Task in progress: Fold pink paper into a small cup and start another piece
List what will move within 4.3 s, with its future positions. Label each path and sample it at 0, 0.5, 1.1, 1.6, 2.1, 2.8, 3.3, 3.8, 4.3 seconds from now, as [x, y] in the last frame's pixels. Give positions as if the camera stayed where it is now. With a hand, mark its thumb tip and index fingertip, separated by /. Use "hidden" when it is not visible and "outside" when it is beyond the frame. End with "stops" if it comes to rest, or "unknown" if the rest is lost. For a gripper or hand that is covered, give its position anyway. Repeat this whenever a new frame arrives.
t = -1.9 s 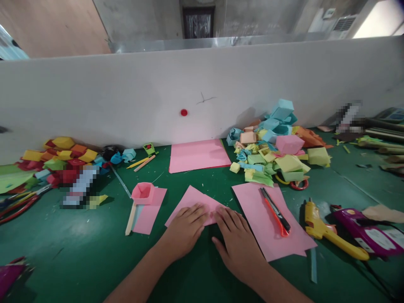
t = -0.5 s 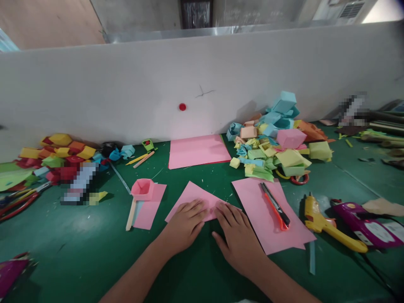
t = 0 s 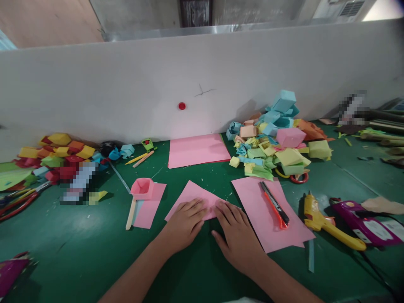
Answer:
folded pink paper: [197, 197] [198, 197] [197, 198] [197, 197] [197, 197] [197, 198] [197, 198] [199, 203] [199, 205]
left hand: [202, 221]/[213, 210] [202, 220]/[213, 209] [201, 222]/[214, 212] [202, 221]/[213, 212] [202, 221]/[214, 212] [206, 230]/[214, 212] [209, 240]/[214, 212] [200, 259]/[200, 217] [183, 236]/[189, 230]

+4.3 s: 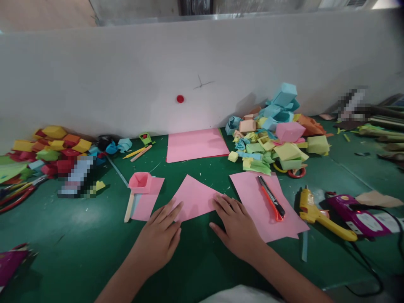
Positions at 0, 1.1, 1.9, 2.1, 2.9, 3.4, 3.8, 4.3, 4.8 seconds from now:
folded pink paper: [196, 199] [196, 197] [197, 197] [196, 197] [195, 199] [202, 215] [206, 209] [208, 213] [210, 215]
left hand: [180, 229]/[186, 222] [181, 233]/[194, 217] [181, 233]/[194, 216] [182, 233]/[194, 215] [181, 233]/[194, 218] [179, 227]/[186, 230] [190, 209]/[191, 201] [197, 214]/[200, 200] [199, 216]/[199, 204]
right hand: [214, 221]/[211, 201] [189, 255]/[193, 217] [225, 232]/[226, 204] [222, 241]/[218, 212] [236, 213]/[233, 203] [233, 218]/[225, 208] [216, 246]/[208, 230] [272, 206]/[274, 192] [272, 194]/[263, 189]

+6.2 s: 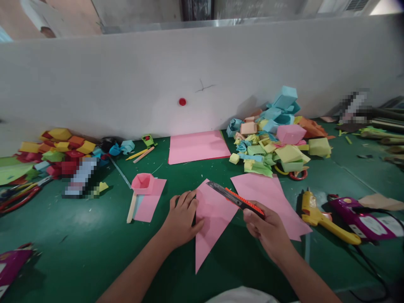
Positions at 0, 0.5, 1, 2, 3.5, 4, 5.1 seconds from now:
orange utility knife: [240, 201] [227, 203] [221, 202] [220, 202] [223, 206] [225, 209] [228, 213]
left hand: [201, 217]/[200, 206] [203, 217]/[200, 205] [204, 217]/[200, 206] [203, 217]/[201, 206] [202, 218]/[201, 205] [202, 217]/[201, 204] [202, 217]/[202, 198]
right hand: [244, 209]/[241, 209] [228, 209]/[227, 204] [223, 207]/[221, 202] [222, 207]/[220, 202] [226, 212]/[222, 206] [227, 215]/[224, 208] [231, 219]/[229, 212]

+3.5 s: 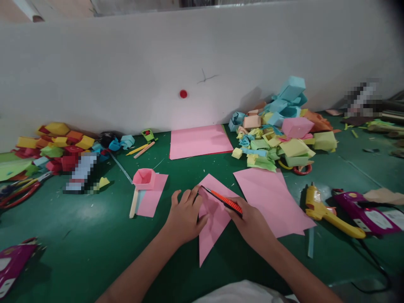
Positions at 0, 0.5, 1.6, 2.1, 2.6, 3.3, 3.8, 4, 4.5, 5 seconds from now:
orange utility knife: [226, 201] [228, 203] [232, 208] [234, 208] [235, 211] [237, 214] [239, 215] [240, 216] [242, 218] [243, 219]
left hand: [205, 213]/[204, 200] [205, 212]/[203, 199] [204, 212]/[205, 193] [205, 212]/[205, 191] [205, 212]/[205, 192] [205, 212]/[209, 193] stops
right hand: [229, 207]/[225, 200] [231, 210]/[227, 203] [235, 213]/[231, 207] [237, 216]/[234, 210] [239, 219]/[235, 212] [241, 222]/[237, 215] [243, 224]/[239, 217] [244, 225]/[240, 217] [246, 226]/[242, 219] [248, 229]/[244, 220]

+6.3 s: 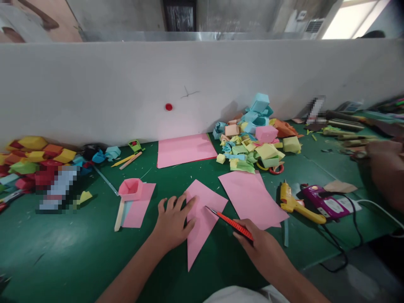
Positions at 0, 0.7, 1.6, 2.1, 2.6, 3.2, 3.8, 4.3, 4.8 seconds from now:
folded pink paper: [201, 219] [201, 219] [201, 219] [201, 218] [201, 219] [202, 219] [201, 218] [201, 219] [196, 227]
orange utility knife: [233, 224] [239, 228] [245, 232] [249, 235] [257, 241] [270, 230] [269, 203] [258, 189] [252, 195]
right hand: [237, 231]/[233, 226] [242, 235]/[238, 229] [248, 241]/[243, 233] [252, 243]/[246, 235] [259, 249]/[253, 242] [273, 235]/[273, 242] [275, 213]/[275, 215] [264, 196]/[261, 197] [256, 202]/[252, 188]

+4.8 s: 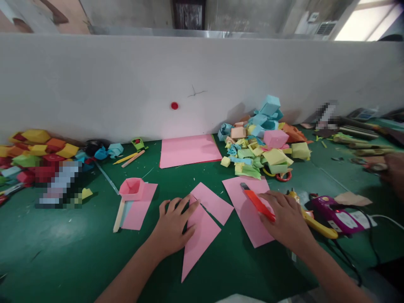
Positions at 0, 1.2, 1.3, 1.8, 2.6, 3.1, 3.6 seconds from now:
folded pink paper: [198, 233] [195, 239] [195, 239] [190, 239] [195, 238] [194, 232] [197, 222]
pink paper strip: [212, 203] [212, 203] [215, 203] [206, 238] [233, 210] [234, 202] [233, 190]
left hand: [191, 223]/[200, 200] [193, 229]/[197, 206] [192, 229]/[197, 207] [192, 230]/[197, 208] [189, 229]/[199, 205] [193, 229]/[203, 212] [194, 238]/[205, 210]
right hand: [263, 210]/[259, 194] [223, 215]/[207, 200] [227, 214]/[211, 200] [218, 238]/[211, 211] [237, 201]/[228, 190] [234, 197]/[224, 189] [211, 205]/[203, 197]

